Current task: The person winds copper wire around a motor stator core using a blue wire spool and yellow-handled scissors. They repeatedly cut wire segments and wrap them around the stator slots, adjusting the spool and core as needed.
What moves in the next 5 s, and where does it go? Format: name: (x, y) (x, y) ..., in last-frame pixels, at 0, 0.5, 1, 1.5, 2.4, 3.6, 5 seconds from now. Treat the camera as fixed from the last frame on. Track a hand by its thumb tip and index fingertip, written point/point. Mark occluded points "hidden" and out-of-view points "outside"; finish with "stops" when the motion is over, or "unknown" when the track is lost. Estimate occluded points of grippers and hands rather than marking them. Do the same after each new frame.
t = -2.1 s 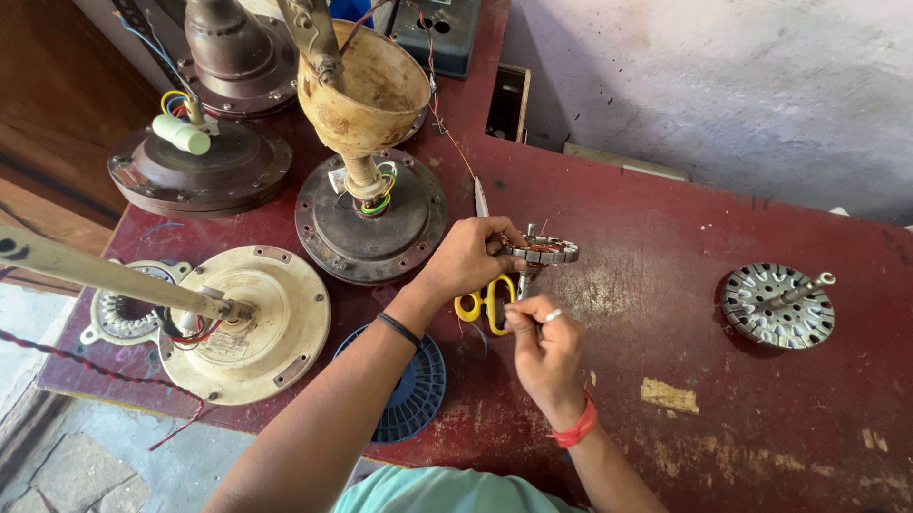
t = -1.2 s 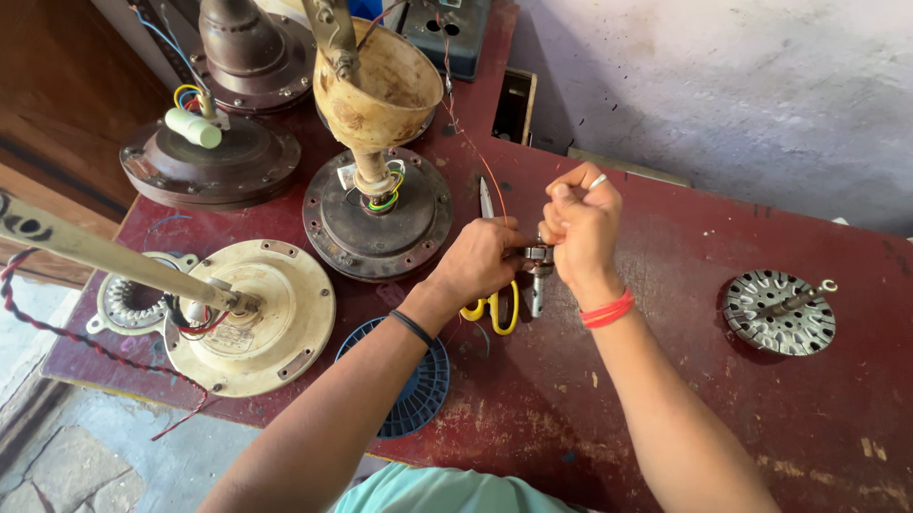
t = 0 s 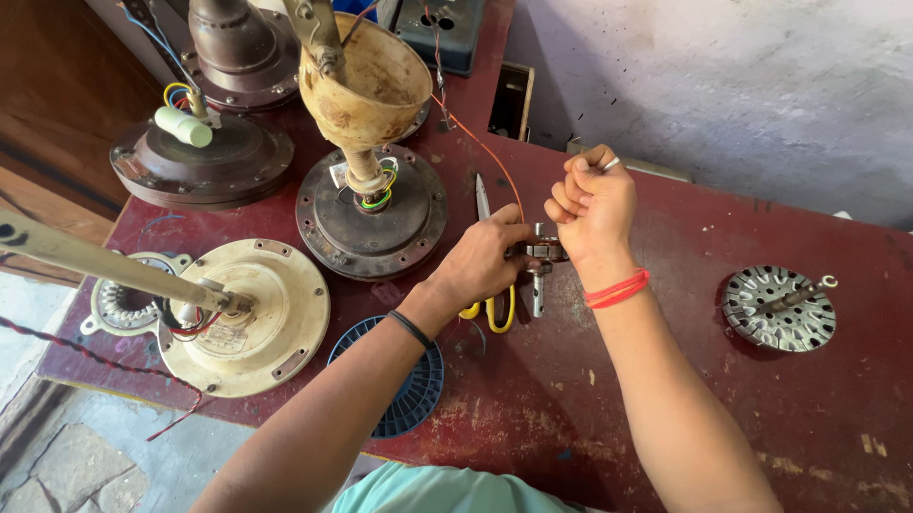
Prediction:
motor stator core with copper windings: (539, 251) (541, 262) (552, 262) (551, 257) (507, 221) (524, 233) (521, 275)
thin copper wire: (491, 154) (496, 159) (497, 159) (503, 162) (459, 150) (472, 148) (464, 171)
left hand: (536, 266)/(534, 244) (538, 275)/(541, 251) (540, 282)/(549, 253) (548, 280)/(552, 255) (494, 199)/(487, 191) (511, 216)/(518, 205) (508, 235)/(494, 226)
right hand: (578, 156)/(581, 167) (562, 263)/(567, 237) (573, 298)/(567, 292) (616, 262)/(603, 271) (583, 184)/(569, 195) (553, 224)/(557, 203) (514, 275)/(528, 268)

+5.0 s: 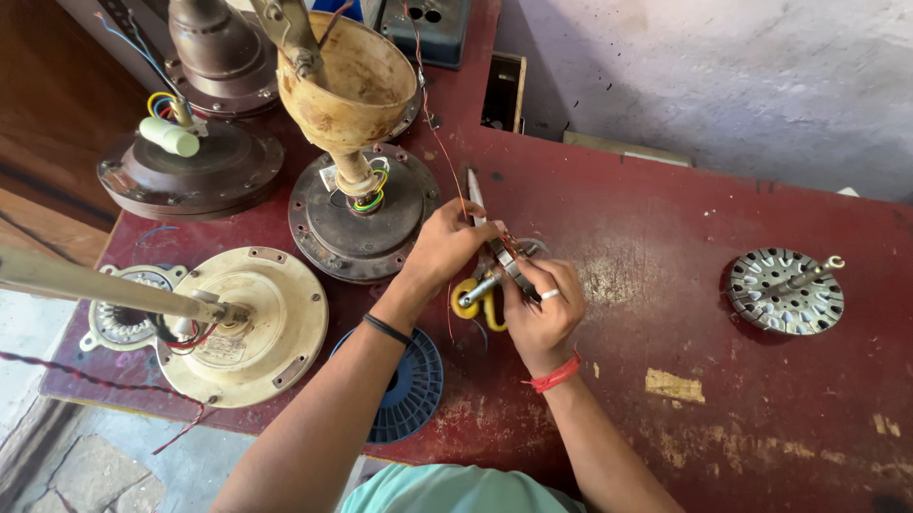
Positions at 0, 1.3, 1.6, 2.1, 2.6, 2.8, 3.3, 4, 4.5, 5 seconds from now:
motor stator core with copper windings: (511, 268) (522, 263) (524, 255) (521, 264) (519, 265) (517, 268) (517, 270) (520, 260) stops
left hand: (496, 227)/(482, 219) (509, 252)/(515, 226) (504, 276)/(525, 227) (506, 284)/(526, 234) (501, 279)/(525, 234) (494, 275)/(526, 233) (495, 262)/(516, 235) (511, 263)/(510, 237) (513, 258)/(505, 234) (510, 254)/(502, 235)
right hand: (503, 268)/(517, 260) (546, 271)/(553, 255) (519, 283)/(530, 268) (524, 289)/(528, 292) (533, 285)/(531, 279) (528, 280)/(526, 284) (529, 268)/(528, 274) (539, 261)/(542, 263) (552, 280)/(551, 279) (562, 284)/(577, 284)

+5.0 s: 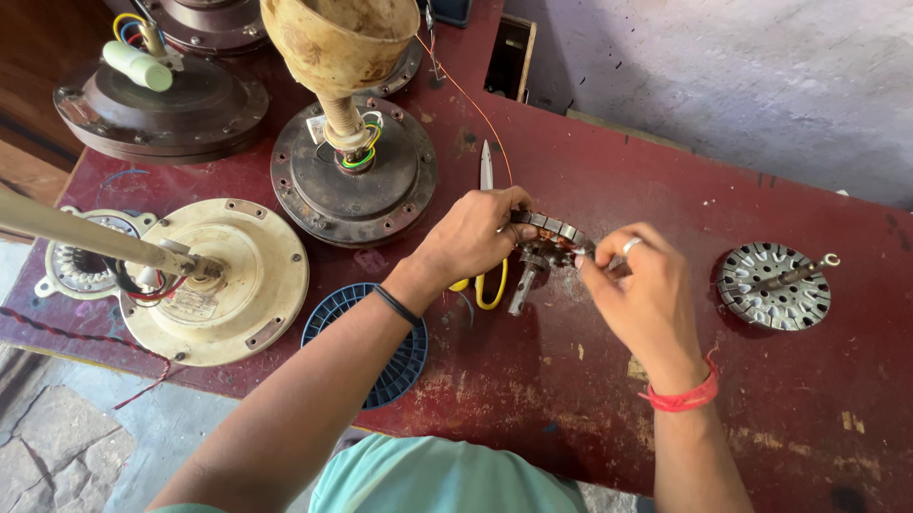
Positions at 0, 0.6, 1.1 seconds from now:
left hand: (532, 230)/(524, 210) (552, 257)/(556, 208) (552, 251)/(547, 224)

